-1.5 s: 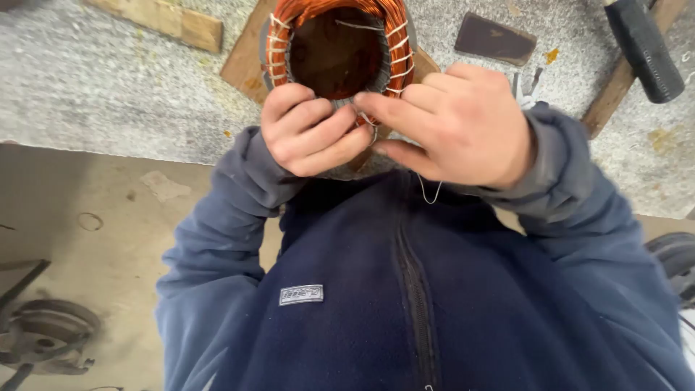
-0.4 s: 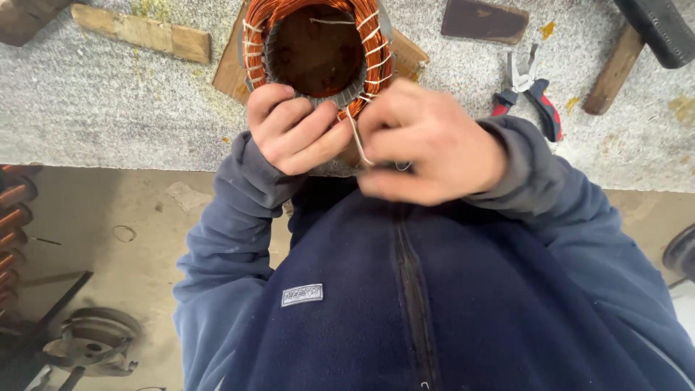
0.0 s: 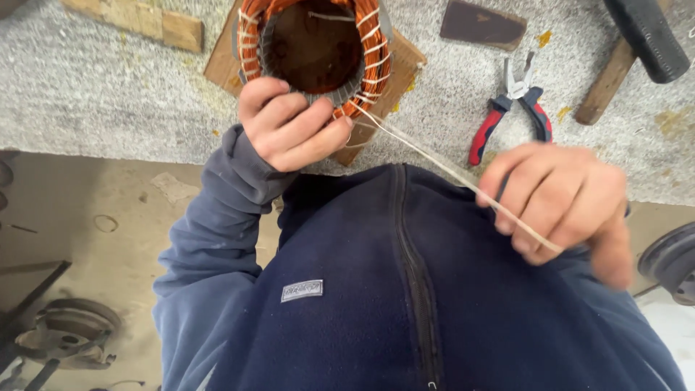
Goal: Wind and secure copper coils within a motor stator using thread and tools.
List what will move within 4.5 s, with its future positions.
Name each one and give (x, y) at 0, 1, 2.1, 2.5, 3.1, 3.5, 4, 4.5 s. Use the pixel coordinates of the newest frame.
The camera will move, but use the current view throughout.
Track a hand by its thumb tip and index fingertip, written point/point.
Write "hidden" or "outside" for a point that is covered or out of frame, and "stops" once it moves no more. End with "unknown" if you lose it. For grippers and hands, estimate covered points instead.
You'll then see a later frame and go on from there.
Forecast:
white lacing thread: (456, 176) (463, 182) (410, 14) (392, 24) (377, 51) (384, 37) (397, 203) (388, 166)
right hand: (634, 285)/(536, 260) (507, 111)/(489, 95) (499, 143)/(475, 121) (380, 108)/(386, 100) (397, 105)/(402, 100) (424, 55)/(429, 29) (378, 109)/(394, 84) (404, 128)/(397, 118)

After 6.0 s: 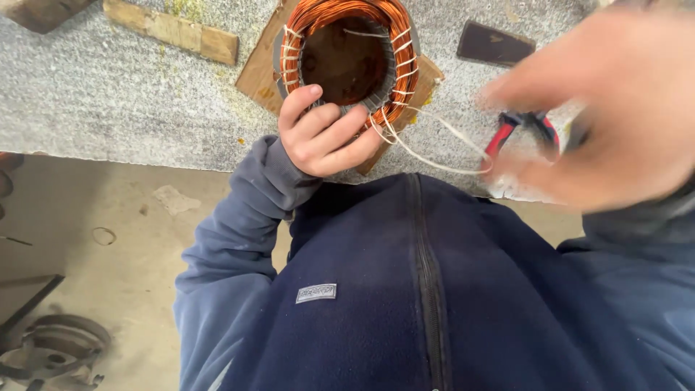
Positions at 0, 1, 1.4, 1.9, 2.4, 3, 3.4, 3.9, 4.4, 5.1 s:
motor stator with copper coils: (346, 63) (338, 56) (338, 51) (336, 51) stops
white lacing thread: (456, 163) (383, 17) outside outside outside (398, 75) (416, 21) (391, 56) (402, 67) (415, 83)
left hand: (359, 120)/(375, 128) (359, 122)/(365, 126) stops
right hand: (465, 180)/(465, 107) outside (404, 115)/(408, 104) (395, 94)/(406, 89) (407, 86)/(415, 84) (427, 70)/(430, 61) (463, 68)/(462, 47) (434, 44)/(420, 34) (400, 96)/(410, 54) (456, 72)/(443, 77)

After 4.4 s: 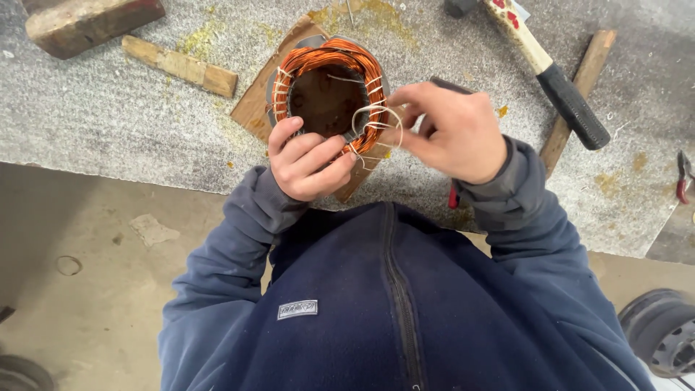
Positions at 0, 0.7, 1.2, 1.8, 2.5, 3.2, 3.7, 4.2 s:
white lacing thread: (386, 111) (396, 125) (426, 96) (461, 99) (452, 124) (474, 85) (397, 45) (374, 81)
right hand: (384, 134)/(393, 100) (430, 117)/(419, 120) (499, 75)/(484, 106) (541, 65)/(530, 37) (519, 107)/(523, 99) (605, 47)/(563, 68) (471, 98)/(473, 96) (390, 67)/(344, 32)

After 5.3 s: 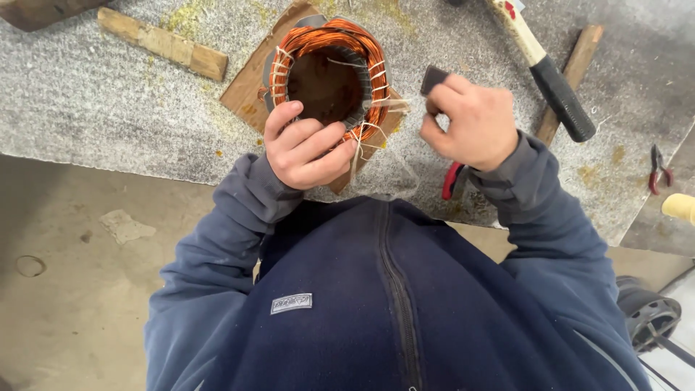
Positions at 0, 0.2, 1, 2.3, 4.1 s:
white lacing thread: (391, 136) (383, 112) (417, 138) (384, 54) (470, 68)
right hand: (426, 115)/(436, 111) (423, 121)/(433, 89) (460, 154)/(470, 122) (395, 137)/(408, 126) (599, 38)/(595, 20)

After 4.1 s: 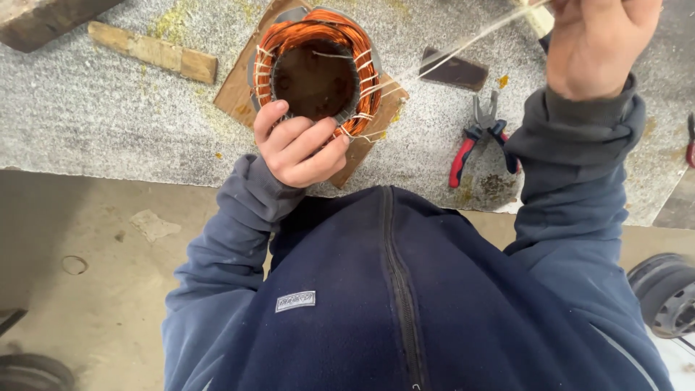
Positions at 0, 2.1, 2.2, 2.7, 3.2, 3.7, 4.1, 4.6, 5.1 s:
motor stator with copper coils: (315, 74) (303, 71) (305, 72) (304, 76) (301, 95) (291, 97) (286, 87) (303, 59) (312, 54)
white lacing thread: (462, 48) (373, 65) stops
mallet with white and black handle: (539, 22) hidden (537, 94) (434, 151) (431, 160) (416, 173) (404, 173) (384, 168) (394, 178)
left hand: (337, 140)/(344, 139) (336, 152)/(349, 147) (337, 150)/(349, 146) (341, 152)/(349, 147) (338, 151)/(341, 148) (331, 151)/(335, 148) (330, 157)/(334, 150) (333, 161)/(343, 157) (326, 160)/(343, 163)

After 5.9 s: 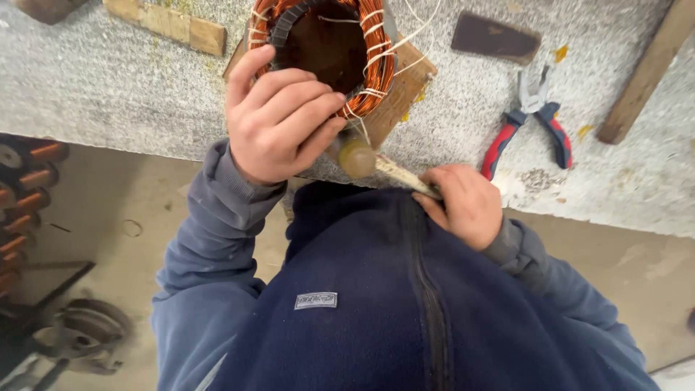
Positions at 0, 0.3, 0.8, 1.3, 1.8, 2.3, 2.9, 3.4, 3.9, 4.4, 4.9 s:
motor stator with copper coils: (323, 52) (322, 49) (301, 52) (244, 30) (240, 2) outside outside outside (260, 4) outside outside
white lacing thread: (418, 29) (418, 29) (399, 56) (370, 100) (357, 74) (323, 64) (336, 59) outside (336, 4) outside outside
mallet with white and black handle: (400, 176) (400, 171) (360, 172) stops
left hand: (334, 112)/(336, 95) (338, 117)/(335, 104) (329, 114)/(324, 106) (319, 98)/(314, 83) (311, 76)/(309, 63) (292, 61)/(293, 48) (299, 56)/(301, 42) (304, 46)/(301, 27) (306, 28)/(303, 16) (310, 22)/(307, 7) (320, 16)/(309, 9)
right hand: (418, 194)/(428, 175) (428, 198)/(432, 174) (393, 63)/(386, 23) (364, 121)/(368, 107) (323, 41)/(328, 22) (315, 33)/(326, 10) (333, 21)/outside outside outside outside outside

